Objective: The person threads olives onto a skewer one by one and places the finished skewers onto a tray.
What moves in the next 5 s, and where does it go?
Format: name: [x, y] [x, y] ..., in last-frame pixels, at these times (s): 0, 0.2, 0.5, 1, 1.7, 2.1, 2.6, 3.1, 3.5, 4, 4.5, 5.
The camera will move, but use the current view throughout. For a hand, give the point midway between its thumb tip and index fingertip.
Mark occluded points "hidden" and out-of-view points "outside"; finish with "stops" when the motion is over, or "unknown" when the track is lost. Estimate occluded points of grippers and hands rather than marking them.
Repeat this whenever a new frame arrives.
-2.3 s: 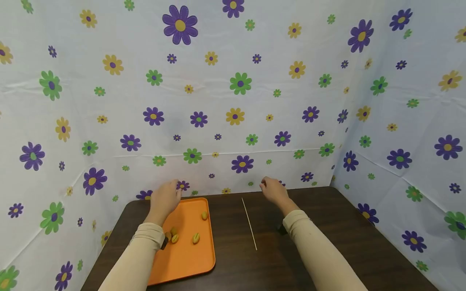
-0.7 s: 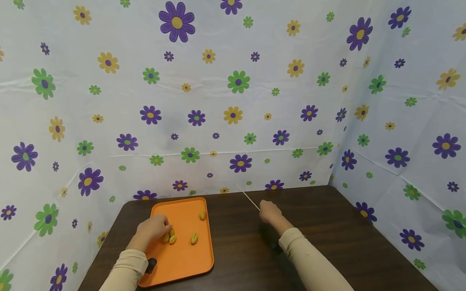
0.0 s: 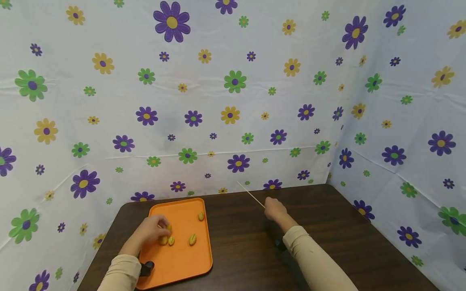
thin wooden skewer: [258, 201] [257, 200] [259, 196] [252, 192] [249, 190] [247, 190] [245, 189] [241, 187] [238, 187] [235, 188] [231, 189] [227, 190]
green olive: [169, 229] [166, 222] [165, 218] [167, 216] [169, 211] [172, 209] [178, 204] [184, 201] [186, 199] [189, 197] [192, 195] [195, 195]
left hand: [166, 232] [164, 225] [163, 222] [164, 218] [168, 213] [170, 210] [176, 206] [182, 204] [185, 201] [188, 199] [191, 197] [194, 197]
right hand: [268, 212] [268, 211] [269, 207] [271, 196] [271, 189] [270, 190] [267, 190] [263, 188] [260, 187] [255, 187] [251, 187] [248, 188]

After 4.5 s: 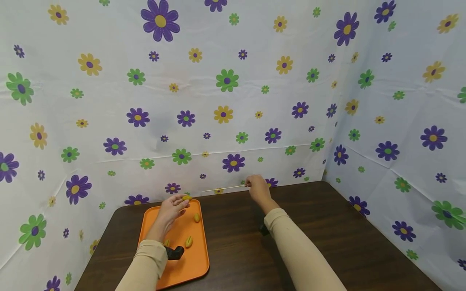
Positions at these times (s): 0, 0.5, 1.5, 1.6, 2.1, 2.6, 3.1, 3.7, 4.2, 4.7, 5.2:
thin wooden skewer: [226, 189] [223, 190] [222, 192] [222, 192] [221, 192] [219, 193] [218, 195] [214, 195] stops
right hand: [247, 187] [244, 188] [242, 190] [242, 191] [242, 193] [241, 195] [239, 196] [236, 197] stops

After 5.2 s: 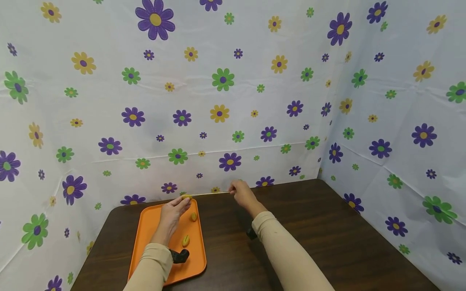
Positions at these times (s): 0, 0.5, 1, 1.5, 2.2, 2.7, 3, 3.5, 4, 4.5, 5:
thin wooden skewer: [210, 194] [210, 195] [209, 195] [208, 196] [205, 196] [205, 197] [206, 197] [205, 197] [203, 197] [200, 198] [198, 197]
right hand: [232, 194] [233, 195] [232, 196] [231, 197] [228, 198] [228, 197] [228, 197] [227, 197] [225, 198] [223, 199] [219, 197]

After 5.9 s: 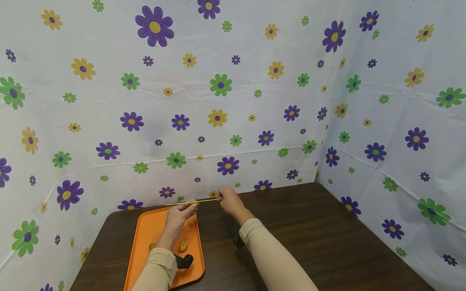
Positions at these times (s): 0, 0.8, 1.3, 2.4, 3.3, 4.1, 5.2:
green olive: [194, 203] [196, 203] [200, 203] [209, 201] [216, 202] [213, 203] [212, 209]
green olive: [152, 247] [152, 247] [152, 247] [152, 247] [154, 246] [153, 233] [164, 218]
left hand: [193, 205] [198, 205] [201, 205] [174, 213] [152, 250] [152, 238] [164, 220]

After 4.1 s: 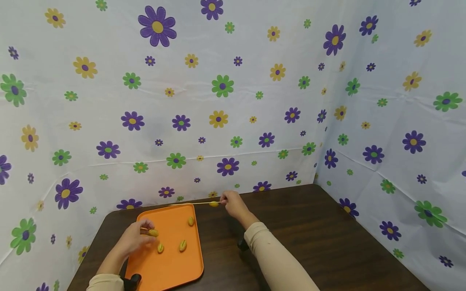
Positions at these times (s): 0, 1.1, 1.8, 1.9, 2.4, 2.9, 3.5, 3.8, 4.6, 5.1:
green olive: [153, 233] [164, 218] [164, 217] [165, 216] [165, 214] [166, 210] [168, 210] [169, 209] [172, 210] [175, 209]
left hand: [151, 238] [164, 220] [164, 219] [164, 219] [163, 214] [165, 208] [168, 208] [169, 209] [172, 209] [175, 207]

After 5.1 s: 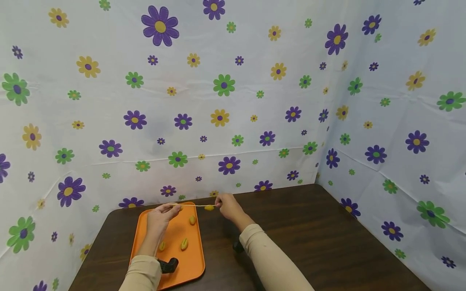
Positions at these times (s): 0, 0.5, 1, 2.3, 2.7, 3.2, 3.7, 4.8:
green olive: [177, 208] [179, 207] [180, 205] [181, 207] [185, 208] [189, 207] [191, 207] [194, 205]
left hand: [177, 206] [179, 205] [179, 206] [180, 207] [184, 207] [188, 208] stops

